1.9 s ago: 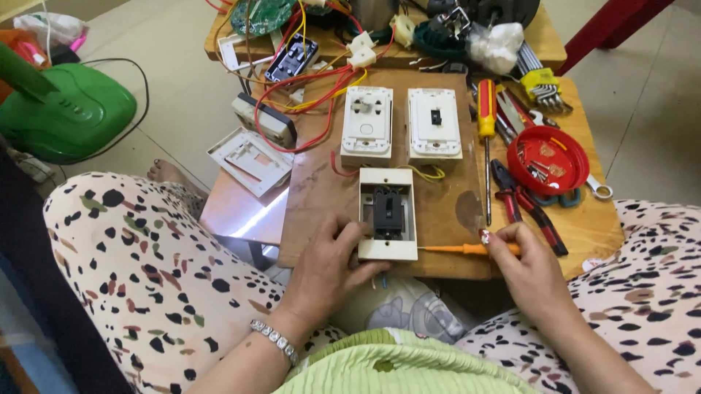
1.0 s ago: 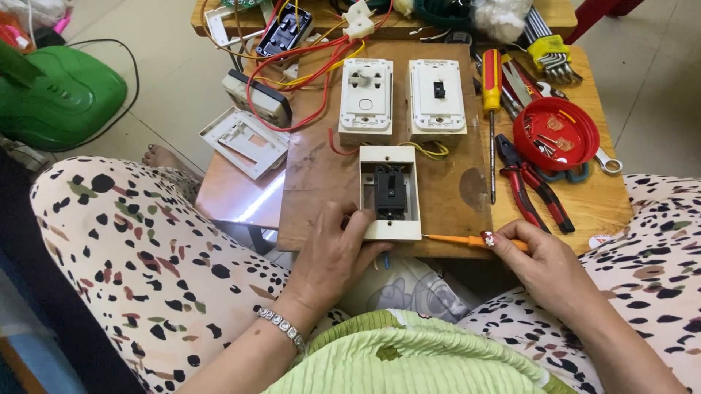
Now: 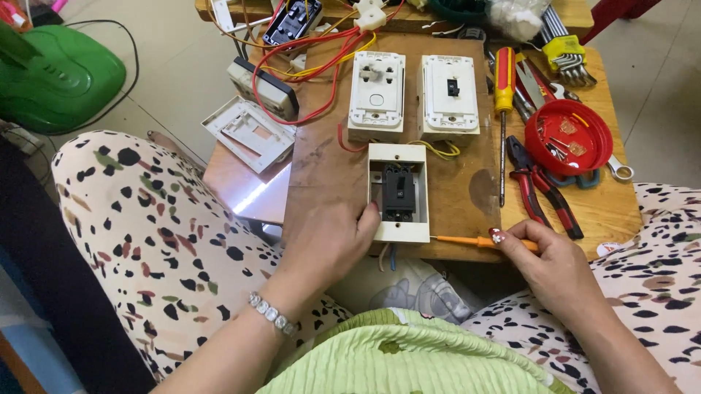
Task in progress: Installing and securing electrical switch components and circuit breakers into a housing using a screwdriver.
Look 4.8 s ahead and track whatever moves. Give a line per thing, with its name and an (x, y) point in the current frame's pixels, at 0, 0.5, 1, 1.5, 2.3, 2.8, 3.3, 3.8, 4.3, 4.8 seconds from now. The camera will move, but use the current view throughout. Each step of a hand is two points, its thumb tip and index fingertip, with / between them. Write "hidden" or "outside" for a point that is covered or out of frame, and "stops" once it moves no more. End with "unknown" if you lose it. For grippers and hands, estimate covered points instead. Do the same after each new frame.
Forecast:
left hand: (372, 208)/(346, 239) (369, 206)/(355, 229) (393, 215)/(390, 167) (397, 217)/(388, 166) (399, 210)/(393, 164) (405, 217)/(397, 165) (398, 213)/(393, 166) (387, 208)/(387, 164) (411, 213)/(378, 168) (424, 212)/(395, 166)

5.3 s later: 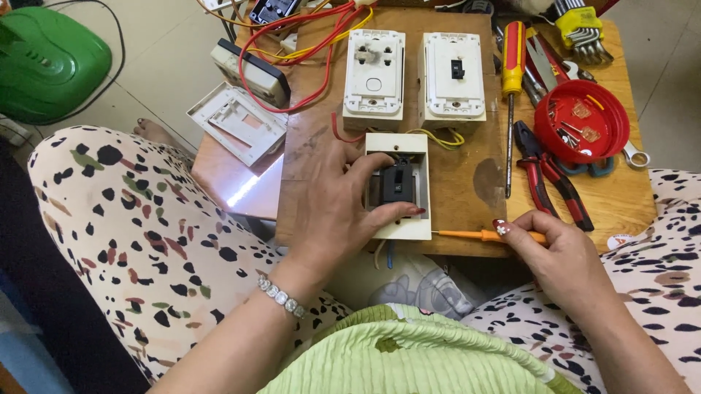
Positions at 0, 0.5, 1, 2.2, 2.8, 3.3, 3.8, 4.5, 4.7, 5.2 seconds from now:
left hand: (414, 209)/(386, 162) (412, 208)/(389, 165) (407, 206)/(388, 160) (404, 208)/(388, 163) (393, 179)/(376, 142) (378, 149)/(371, 144) (386, 146)/(385, 138) (390, 141)/(411, 137) (387, 143)/(413, 139) (344, 163)/(352, 142)

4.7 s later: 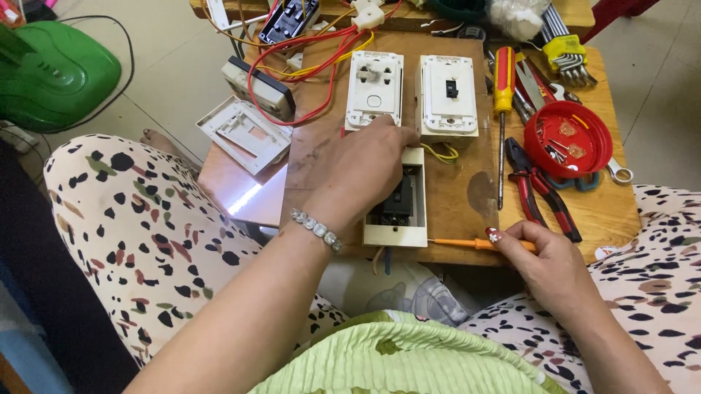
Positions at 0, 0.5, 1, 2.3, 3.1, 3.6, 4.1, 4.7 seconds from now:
orange tester screwdriver: (482, 244) (482, 242) (484, 239) (485, 247) (454, 287) (435, 279) (421, 269) (415, 276)
left hand: (388, 149)/(413, 146) (345, 168)/(354, 147) (332, 203)/(361, 192) (388, 265)/(361, 189) (385, 250)/(360, 198) (345, 175)/(352, 197) (353, 186)/(353, 191) (345, 179)/(347, 194)
right hand: (498, 237)/(497, 253) (497, 235)/(496, 251) (503, 234)/(501, 248) (503, 240)/(508, 262) (483, 302)/(469, 304) (451, 300)/(458, 312) (434, 290)/(438, 311) (419, 300)/(423, 310)

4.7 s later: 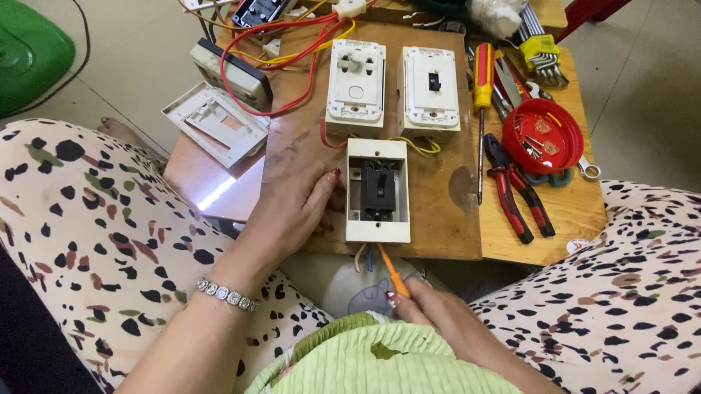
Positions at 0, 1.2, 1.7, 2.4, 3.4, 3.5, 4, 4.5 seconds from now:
orange tester screwdriver: (395, 277) (397, 273) (403, 272) (402, 288) (385, 265) stops
left hand: (330, 179)/(330, 193) (336, 180)/(330, 190) (353, 194)/(344, 198) (345, 182)/(343, 190) (339, 178)/(334, 197) (336, 175)/(332, 198) (333, 173)/(325, 198) (333, 172)/(326, 195)
right hand: (399, 301)/(402, 311) (399, 291)/(399, 302) (414, 287)/(413, 320) (414, 304)/(422, 329) (393, 280)/(391, 297) (390, 281)/(389, 298) (396, 281)/(403, 303) (393, 280)/(398, 315)

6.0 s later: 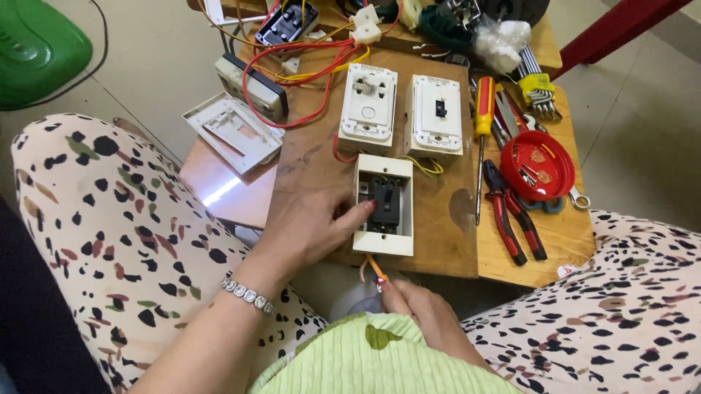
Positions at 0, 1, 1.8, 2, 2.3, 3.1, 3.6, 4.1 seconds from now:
left hand: (365, 207)/(345, 224) (352, 215)/(345, 225) (358, 220)/(335, 243) (357, 220)/(339, 246) (354, 219)/(337, 246) (359, 218)/(334, 243) stops
right hand: (387, 288)/(391, 318) (381, 293)/(376, 324) (377, 292)/(372, 315) (376, 292)/(370, 318) (376, 287)/(364, 295) (377, 282)/(373, 319) (378, 276)/(376, 312) (387, 291)/(378, 306)

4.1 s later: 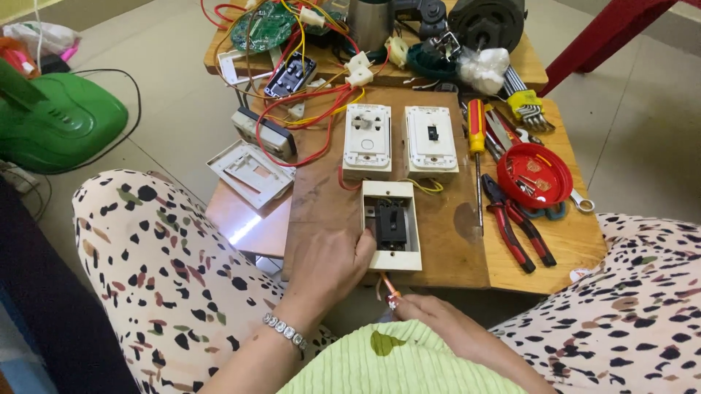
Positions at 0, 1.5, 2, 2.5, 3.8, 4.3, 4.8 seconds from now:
orange tester screwdriver: (391, 288) (396, 290) (391, 294) (429, 310) (487, 221) (486, 214) (460, 218)
left hand: (367, 233)/(346, 261) (367, 231)/(348, 256) (364, 228)/(347, 254) (364, 214)/(355, 227) (366, 201)/(367, 190) (417, 235)/(379, 208) (421, 228)/(371, 212)
right hand: (403, 305)/(397, 321) (398, 305)/(392, 327) (396, 310)/(390, 329) (434, 328)/(424, 327) (509, 222)/(502, 217) (505, 211)/(499, 206) (460, 216)/(457, 209)

